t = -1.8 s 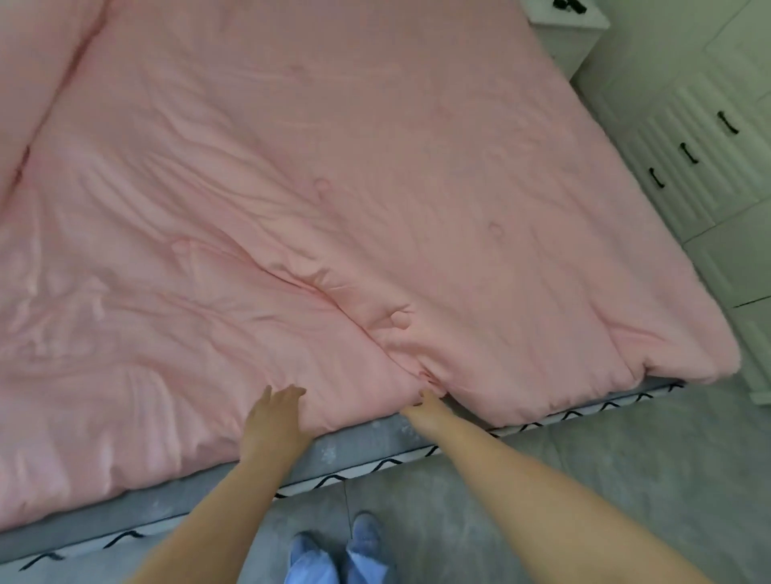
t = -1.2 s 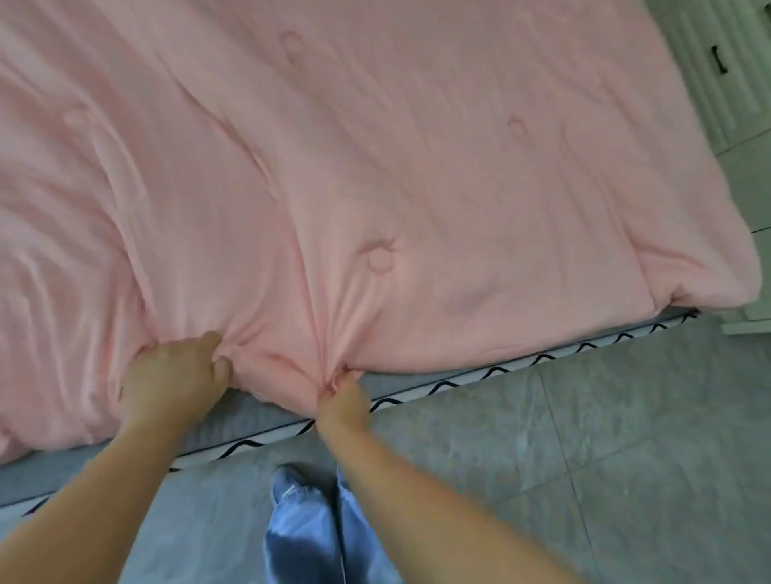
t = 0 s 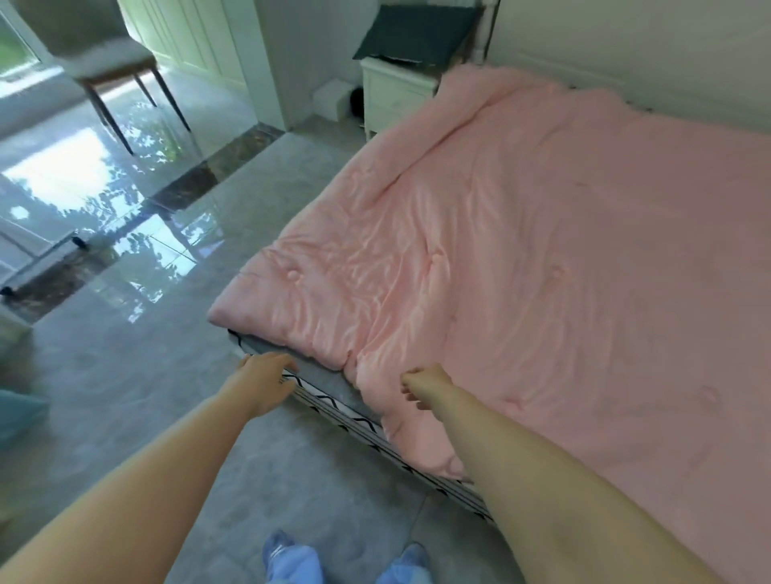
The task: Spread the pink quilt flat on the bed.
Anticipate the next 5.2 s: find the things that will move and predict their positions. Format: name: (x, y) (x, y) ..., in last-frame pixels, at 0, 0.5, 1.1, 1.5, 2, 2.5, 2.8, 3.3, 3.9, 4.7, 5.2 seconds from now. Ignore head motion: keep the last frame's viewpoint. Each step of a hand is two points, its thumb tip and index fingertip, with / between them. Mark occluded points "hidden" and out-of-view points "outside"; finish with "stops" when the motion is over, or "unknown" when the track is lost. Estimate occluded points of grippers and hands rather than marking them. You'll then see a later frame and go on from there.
pink quilt: (554, 277) (554, 277) (554, 277) (554, 277) (397, 242) (374, 255) (362, 240) (344, 221) (620, 298) stops
left hand: (293, 377)/(297, 363) (172, 361)/(192, 348) (171, 309)/(189, 300) (228, 288)/(236, 282) (252, 333)/(281, 313) (190, 297)/(209, 293) (199, 326)/(202, 323) (202, 301)/(211, 304) (145, 175)/(150, 177) (210, 78)/(219, 85) (241, 29)/(250, 36)
right hand: (406, 381)/(402, 383) (282, 341)/(291, 332) (261, 321)/(282, 302) (275, 304)/(313, 305) (305, 332)/(352, 333) (248, 315)/(265, 321) (255, 305)/(264, 323) (208, 324)/(225, 320) (185, 195)/(200, 197) (251, 90)/(261, 88) (282, 52)/(297, 52)

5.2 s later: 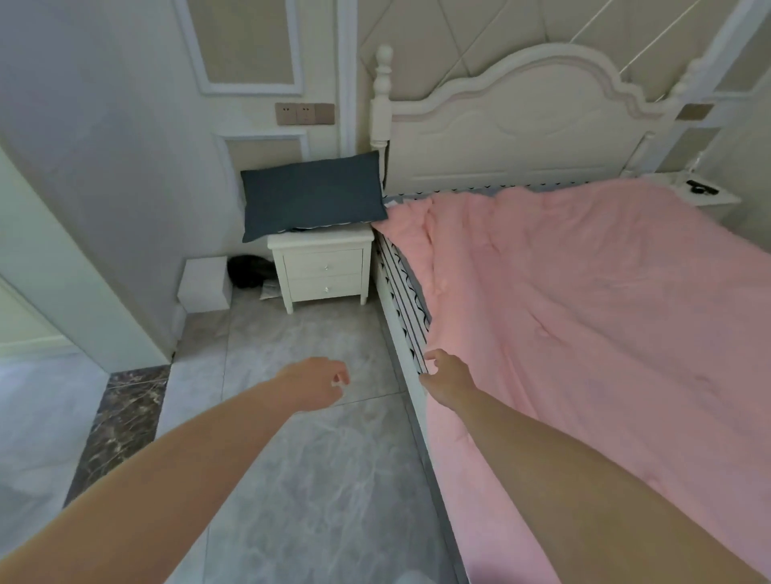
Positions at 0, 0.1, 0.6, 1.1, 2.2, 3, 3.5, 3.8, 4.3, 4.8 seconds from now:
pink quilt: (614, 325) (614, 325) (614, 325) (614, 325) (614, 325) (492, 192) (471, 219) (457, 216) (449, 210) (450, 219)
left hand: (340, 384)/(348, 380) (330, 356)/(338, 352) (330, 270)/(339, 268) (310, 211)/(319, 213) (384, 170)/(389, 174) (400, 194)/(403, 194) (398, 215)/(399, 217) (393, 194)/(393, 198) (394, 196)/(397, 195) (386, 197)/(388, 199)
right hand: (424, 375)/(426, 354) (415, 361)/(420, 345) (385, 285)/(400, 263) (369, 225)/(382, 214) (410, 205)/(420, 206) (408, 224)/(426, 228) (419, 242)/(423, 245) (386, 224)/(385, 231) (398, 212)/(407, 216) (374, 228)/(381, 235)

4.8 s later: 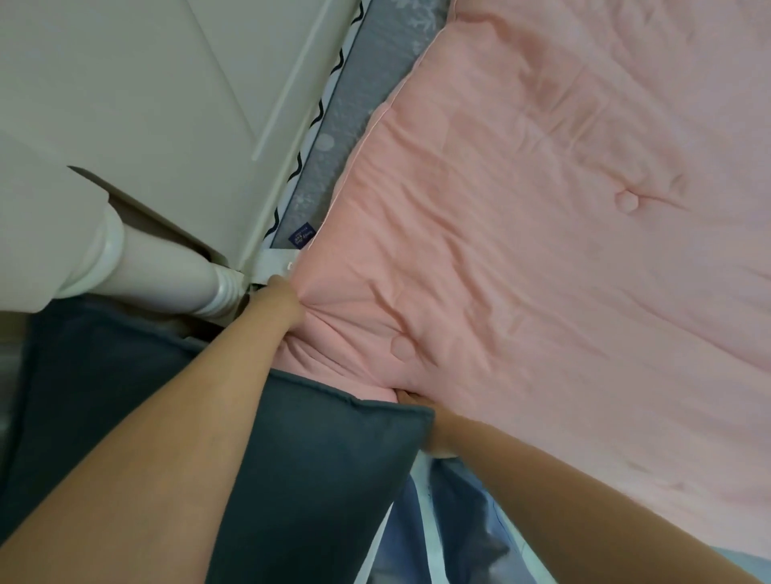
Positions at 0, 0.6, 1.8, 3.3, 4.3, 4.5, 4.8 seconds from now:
pink quilt: (572, 247) (551, 260) (602, 210) (588, 255) (584, 223) (596, 215) (600, 197)
left hand: (292, 304)/(283, 289) (318, 340)/(270, 311) (318, 248)/(298, 262) (316, 336)/(306, 336) (282, 312)/(276, 303) (343, 273)/(303, 247) (336, 255)/(316, 267)
right hand: (395, 416)/(399, 389) (400, 414)/(390, 420) (384, 310)/(388, 319) (433, 358)/(429, 334) (414, 363)/(394, 346) (436, 315)/(453, 303) (438, 310)/(440, 323)

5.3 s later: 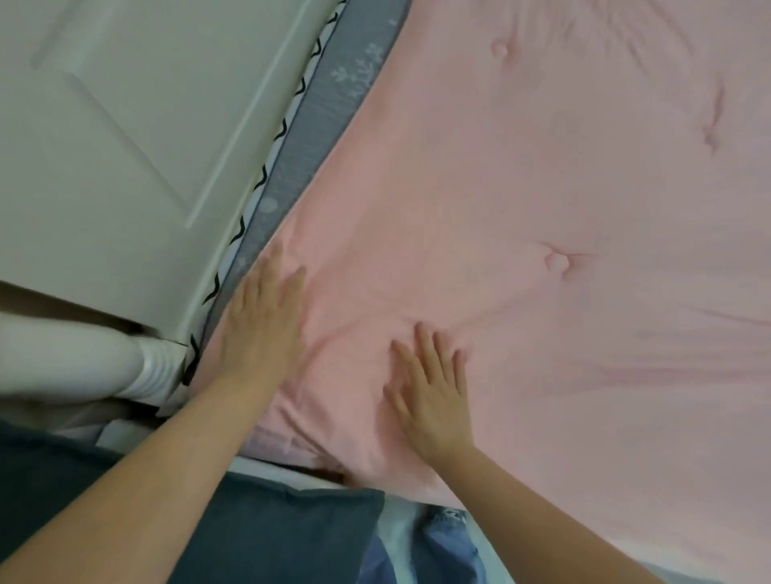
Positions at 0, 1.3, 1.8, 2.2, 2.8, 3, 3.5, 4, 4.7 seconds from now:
pink quilt: (542, 277) (673, 272) (588, 208) (588, 208) (588, 208) (588, 208) (553, 63) (513, 59) (490, 80)
left hand: (300, 333)/(300, 272) (501, 466)/(508, 409) (576, 441)/(557, 440) (558, 375)/(536, 364) (410, 183)/(401, 169) (382, 150)/(367, 133) (345, 131)/(336, 142) (305, 57)/(302, 90) (355, 205)/(338, 169)
right hand: (395, 386)/(399, 346) (567, 515)/(562, 457) (740, 480)/(693, 463) (759, 443)/(706, 414) (586, 193)/(557, 177) (512, 153)/(490, 138) (385, 112)/(399, 117) (328, 20)/(333, 52) (419, 184)/(413, 153)

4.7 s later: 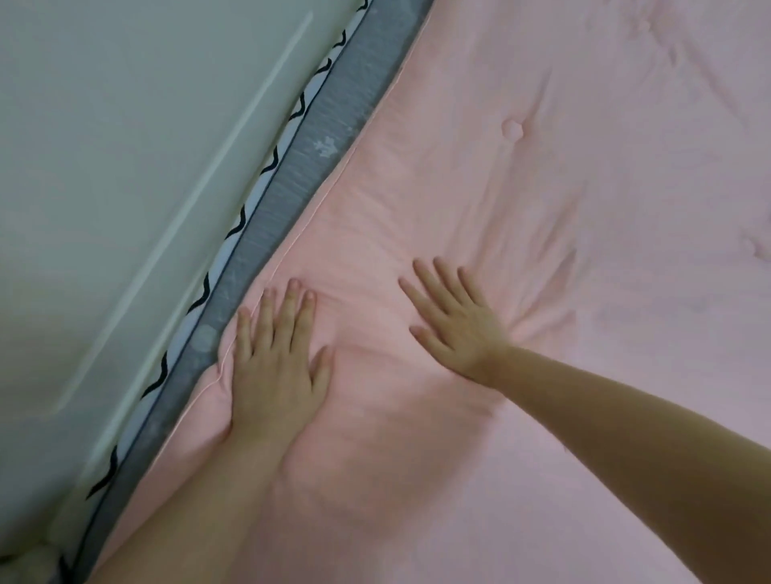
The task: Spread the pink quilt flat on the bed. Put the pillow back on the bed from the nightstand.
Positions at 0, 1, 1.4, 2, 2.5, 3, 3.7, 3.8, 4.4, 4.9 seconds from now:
pink quilt: (542, 265) (632, 412) (727, 493) outside outside hidden hidden hidden hidden hidden
left hand: (324, 348)/(306, 296) outside/(511, 518) outside outside outside outside unknown
right hand: (415, 321)/(411, 274) outside/(648, 554) outside outside outside outside unknown

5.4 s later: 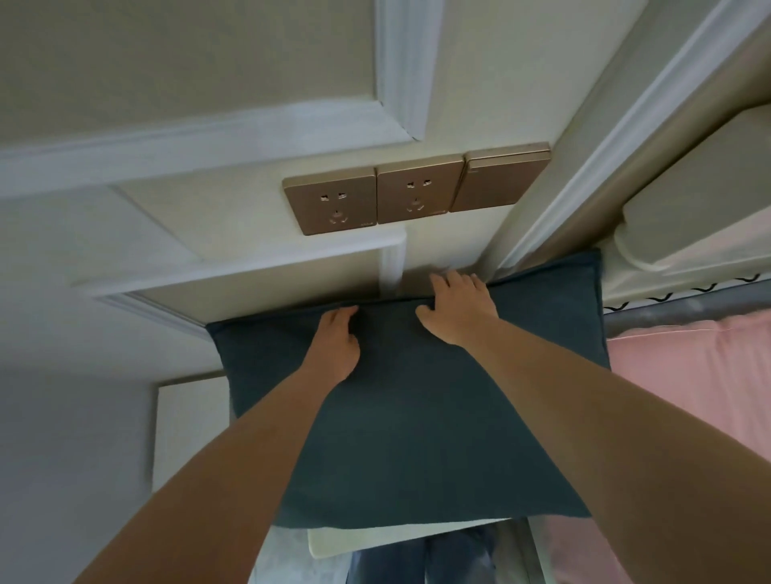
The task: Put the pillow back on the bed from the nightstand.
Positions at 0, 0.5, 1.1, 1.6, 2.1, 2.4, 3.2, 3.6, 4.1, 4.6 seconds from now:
dark teal pillow: (404, 403) (407, 419) (420, 419) (483, 388) (636, 402) (745, 433) outside outside outside outside
left hand: (349, 335)/(354, 302) (349, 332)/(351, 321) (420, 399)/(397, 422) (714, 460)/(580, 430) outside outside outside outside outside/(712, 329) outside
right hand: (420, 305)/(434, 274) (420, 344)/(454, 352) (500, 451)/(564, 435) outside outside outside outside outside outside outside

